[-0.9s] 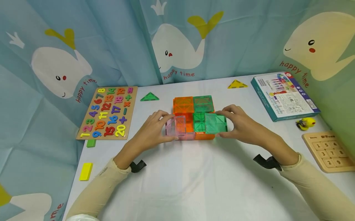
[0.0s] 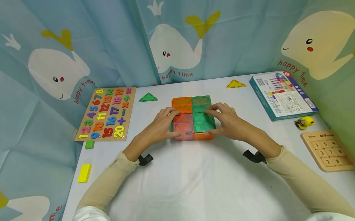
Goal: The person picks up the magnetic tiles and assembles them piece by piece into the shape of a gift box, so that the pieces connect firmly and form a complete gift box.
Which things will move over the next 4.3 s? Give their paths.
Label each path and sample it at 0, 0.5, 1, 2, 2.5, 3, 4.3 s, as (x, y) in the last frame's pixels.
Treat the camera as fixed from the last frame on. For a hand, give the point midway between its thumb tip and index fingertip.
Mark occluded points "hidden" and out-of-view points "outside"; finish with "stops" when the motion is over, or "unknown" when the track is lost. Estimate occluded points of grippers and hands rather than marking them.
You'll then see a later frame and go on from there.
yellow triangular magnetic tile: (235, 84) (235, 84) (235, 84) (235, 84) (235, 84) (233, 83) (227, 84)
left hand: (189, 124) (185, 120) (186, 120) (172, 105) (150, 88) (156, 96) (153, 98)
right hand: (213, 123) (216, 119) (216, 119) (227, 101) (243, 80) (242, 83) (238, 83)

